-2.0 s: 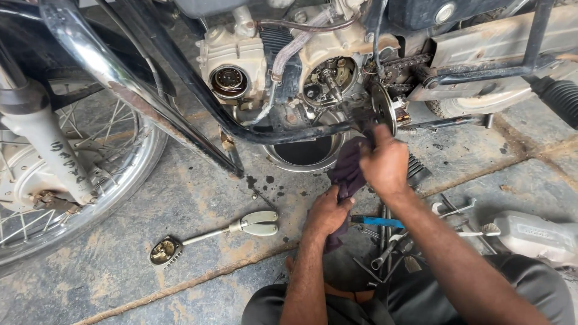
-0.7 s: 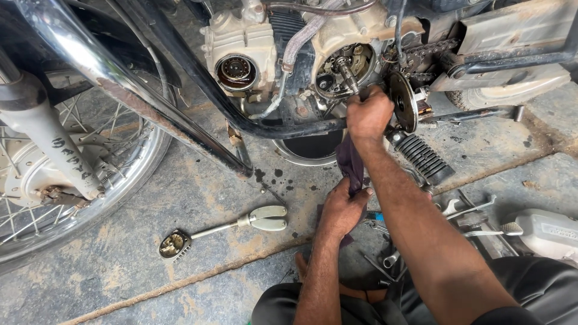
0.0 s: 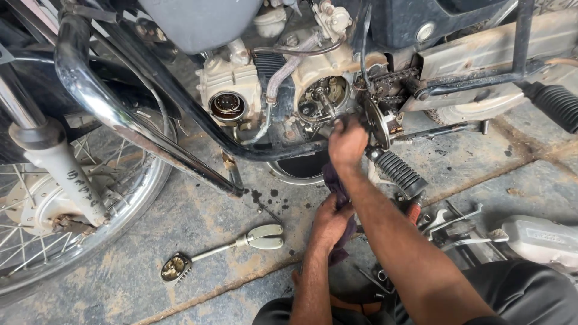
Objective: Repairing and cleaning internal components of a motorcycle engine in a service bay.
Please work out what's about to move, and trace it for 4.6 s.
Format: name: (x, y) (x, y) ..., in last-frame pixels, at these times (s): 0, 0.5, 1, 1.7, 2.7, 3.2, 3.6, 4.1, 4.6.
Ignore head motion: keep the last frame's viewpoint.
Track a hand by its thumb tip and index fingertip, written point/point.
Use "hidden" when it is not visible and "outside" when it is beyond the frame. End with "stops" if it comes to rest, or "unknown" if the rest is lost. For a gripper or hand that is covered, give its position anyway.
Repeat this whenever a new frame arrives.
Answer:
purple cloth rag: (339, 191) (335, 173) (334, 170) (335, 183) (317, 184) (332, 193) (378, 212) (341, 211) (308, 184)
left hand: (355, 201)/(351, 194) (356, 201)/(353, 200) (355, 200)/(350, 190) (347, 202)/(342, 195) (339, 202)/(338, 200) (340, 203)/(341, 198) (373, 243)/(373, 228) (327, 203)/(338, 189) (303, 195)/(298, 174)
right hand: (340, 121)/(341, 117) (347, 118)/(339, 123) (346, 114)/(341, 118) (348, 148)/(340, 147) (329, 153)/(338, 128) (355, 181)/(347, 174) (404, 204)/(394, 192) (331, 176)/(334, 161) (306, 129)/(308, 99)

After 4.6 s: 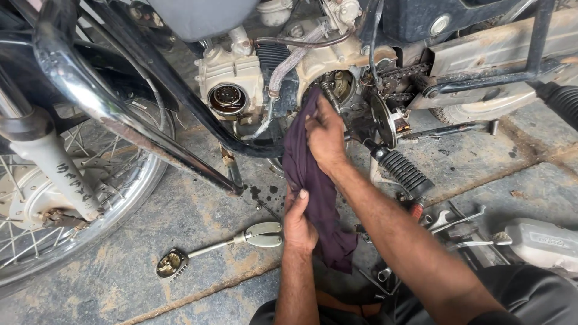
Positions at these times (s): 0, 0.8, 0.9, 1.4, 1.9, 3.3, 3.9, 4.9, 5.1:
purple cloth rag: (311, 179) (333, 199) (338, 193) (365, 220) (359, 225) (355, 228) (313, 240) stops
left hand: (306, 190)/(300, 169) (319, 188)/(318, 178) (320, 188)/(327, 178) (378, 213)/(373, 200) (367, 226)/(357, 221) (362, 233)/(350, 229) (357, 235)/(347, 230) (351, 232)/(346, 231) (350, 228)/(345, 228)
right hand: (309, 122)/(312, 91) (328, 144)/(328, 135) (354, 167)/(354, 157) (367, 243)/(371, 239) (356, 254)/(364, 252) (353, 262)/(350, 254) (351, 262)/(347, 253) (346, 257)/(347, 252) (348, 258)/(347, 252)

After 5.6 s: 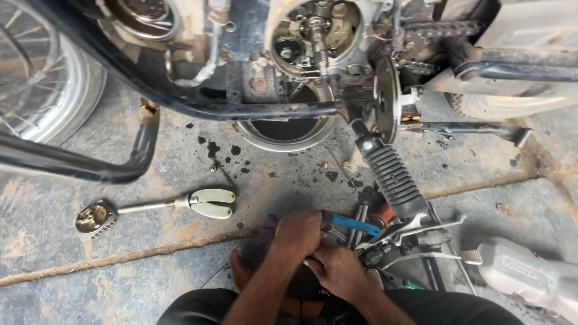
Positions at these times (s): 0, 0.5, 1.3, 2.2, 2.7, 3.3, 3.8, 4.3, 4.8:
purple cloth rag: (268, 231) (268, 231) (271, 227) (270, 227) (332, 213) (317, 192) (326, 197) (326, 216) (327, 235)
left hand: (316, 229)/(315, 226) (324, 235)/(315, 222) (327, 234)/(315, 224) (325, 233)/(313, 224) (339, 208)/(323, 201) (309, 174)/(301, 171) (322, 182)/(322, 174) (323, 184)/(330, 187) (329, 201)/(324, 210)
right hand: (308, 265)/(310, 254) (309, 265)/(312, 254) (309, 264)/(313, 255) (309, 260)/(310, 253) (331, 236)/(336, 229) (330, 223)/(339, 216) (328, 218)/(346, 184) (330, 212)/(330, 184) (338, 219)/(339, 212)

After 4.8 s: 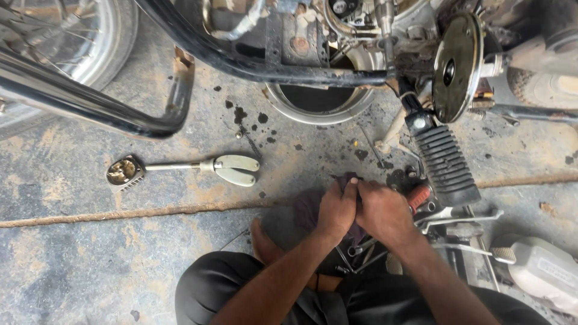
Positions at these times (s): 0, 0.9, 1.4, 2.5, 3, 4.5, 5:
purple cloth rag: (348, 212) (335, 211) (332, 206) (342, 224) (341, 224) (342, 218) (340, 224)
left hand: (353, 178)/(346, 188) (358, 193)/(353, 189) (354, 195)/(346, 191) (333, 214)/(336, 210) (341, 219)/(344, 212) (336, 218)/(334, 201) (334, 220)/(337, 213)
right hand: (360, 198)/(362, 190) (359, 196)/(364, 199) (363, 212)/(365, 208) (353, 210)/(348, 195) (357, 204)/(348, 201) (357, 200)/(350, 193) (346, 212)/(346, 206)

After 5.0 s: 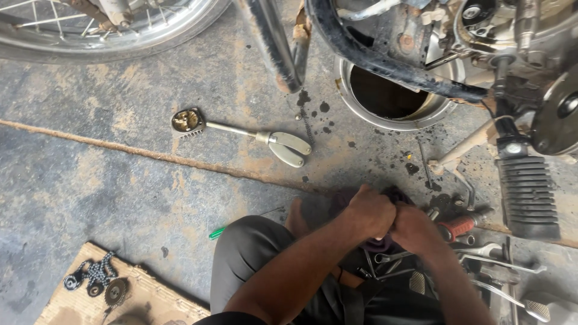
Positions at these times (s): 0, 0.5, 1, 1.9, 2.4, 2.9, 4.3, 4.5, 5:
purple cloth rag: (379, 235) (375, 235) (375, 237) (381, 238) hidden hidden (384, 210) stops
left hand: (376, 229)/(379, 223) (373, 236)/(374, 225) (372, 238)/(372, 226) (373, 246)/(371, 227) unknown
right hand: (388, 225)/(388, 219) (384, 227)/(383, 215) (383, 226)/(383, 217) (398, 227)/(393, 204) (414, 206)/(409, 196) (405, 215)/(403, 203) (509, 232)/(503, 212) (556, 250)/(561, 230) outside

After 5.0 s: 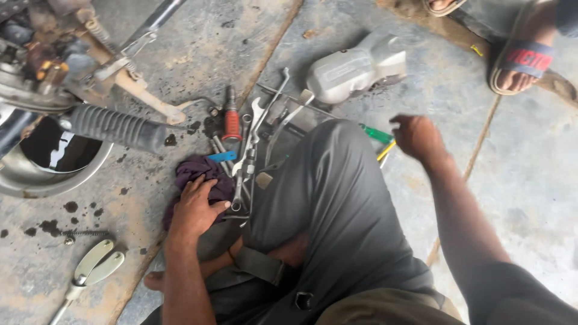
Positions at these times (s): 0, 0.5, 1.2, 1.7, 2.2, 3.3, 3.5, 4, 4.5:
green-handled screwdriver with yellow shaft: (386, 152) (386, 152) (380, 146) (399, 130) (421, 124) outside outside outside outside
left hand: (229, 205)/(213, 180) (231, 206)/(213, 179) (216, 247)/(189, 219) (223, 248)/(198, 224) (225, 248)/(202, 224) (222, 232)/(200, 215) stops
right hand: (393, 129)/(390, 120) (372, 153)/(366, 147) (375, 148)/(372, 137) (381, 148)/(381, 135) (414, 127)/(413, 124) outside outside outside outside

